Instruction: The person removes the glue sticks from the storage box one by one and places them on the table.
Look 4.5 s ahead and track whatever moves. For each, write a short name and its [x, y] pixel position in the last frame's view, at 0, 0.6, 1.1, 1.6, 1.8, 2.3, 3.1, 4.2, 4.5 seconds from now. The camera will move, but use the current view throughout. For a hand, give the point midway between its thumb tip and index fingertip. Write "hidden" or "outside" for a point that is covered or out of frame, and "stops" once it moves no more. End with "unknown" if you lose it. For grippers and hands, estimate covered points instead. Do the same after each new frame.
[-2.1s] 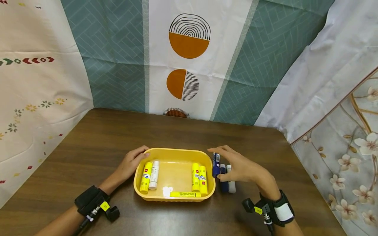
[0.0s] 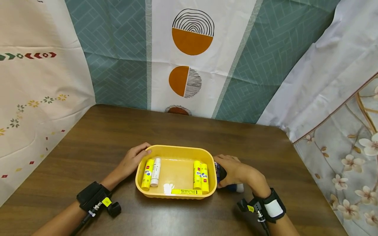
dark blue glue stick: [231, 187] [236, 185] [233, 176] stops
white glue stick: [240, 187] [247, 186] [254, 175] stops
right hand: [212, 173] [213, 169] [213, 161] [212, 160] [212, 158] [208, 155] [198, 164] [191, 176] [189, 175]

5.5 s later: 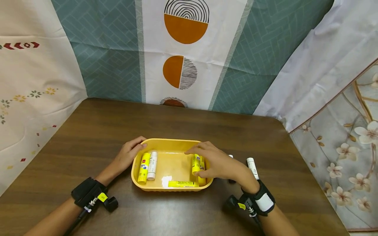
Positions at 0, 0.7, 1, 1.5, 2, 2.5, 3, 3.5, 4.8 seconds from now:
yellow glue stick: [196, 164] [203, 160] [207, 157] [214, 156] [224, 161] [225, 165] [222, 167] [220, 168] hidden
right hand: [189, 165] [195, 160] [200, 158] [206, 156] [215, 162] [214, 163] [212, 164] [211, 165] [186, 158]

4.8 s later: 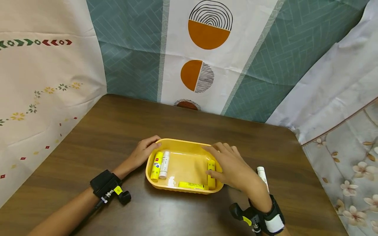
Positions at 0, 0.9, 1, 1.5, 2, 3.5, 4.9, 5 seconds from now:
white glue stick: [164, 165] [164, 165] [164, 165] [164, 165] [164, 167] [186, 159] [216, 145] [218, 145]
right hand: [201, 161] [159, 161] [159, 161] [159, 167] [160, 166] [180, 160] [211, 145] [213, 145]

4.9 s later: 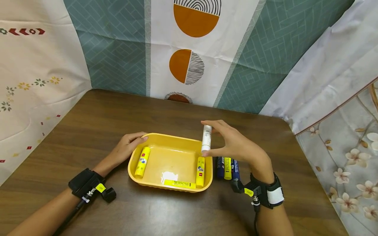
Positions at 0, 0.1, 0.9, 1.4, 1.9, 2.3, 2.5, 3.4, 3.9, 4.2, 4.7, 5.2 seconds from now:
white glue stick: [207, 138] [208, 139] [223, 148] [215, 160] [216, 162] [215, 164] [216, 165] [227, 161] stops
dark blue glue stick: [235, 169] [235, 169] [235, 169] [235, 169] [235, 169] [235, 169] [235, 169] [243, 178] [256, 172] stops
right hand: [201, 139] [203, 139] [215, 147] [208, 160] [208, 163] [209, 163] [211, 165] [214, 157] [215, 151] [212, 152] [199, 160] [195, 165]

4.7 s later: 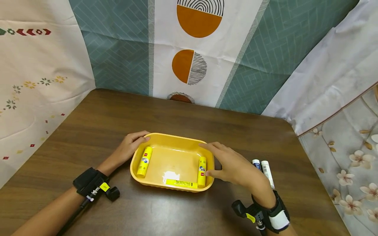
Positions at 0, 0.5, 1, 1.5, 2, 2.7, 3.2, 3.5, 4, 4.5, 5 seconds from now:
yellow glue stick: [202, 171] [202, 171] [202, 172] [202, 174] [202, 174] [202, 174] [203, 172] [204, 172] [206, 171] [208, 170] [211, 168]
right hand: [201, 159] [196, 164] [193, 169] [192, 172] [192, 174] [192, 174] [192, 172] [193, 171] [194, 170] [196, 168] [200, 165]

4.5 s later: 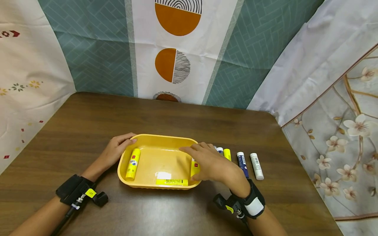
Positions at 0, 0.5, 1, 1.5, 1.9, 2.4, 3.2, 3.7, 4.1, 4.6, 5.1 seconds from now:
yellow glue stick: [195, 167] [198, 165] [203, 161] [209, 156] [213, 153] [212, 155] [211, 157] [209, 159] stops
right hand: [182, 166] [186, 162] [192, 157] [197, 152] [202, 149] [202, 151] [199, 153] stops

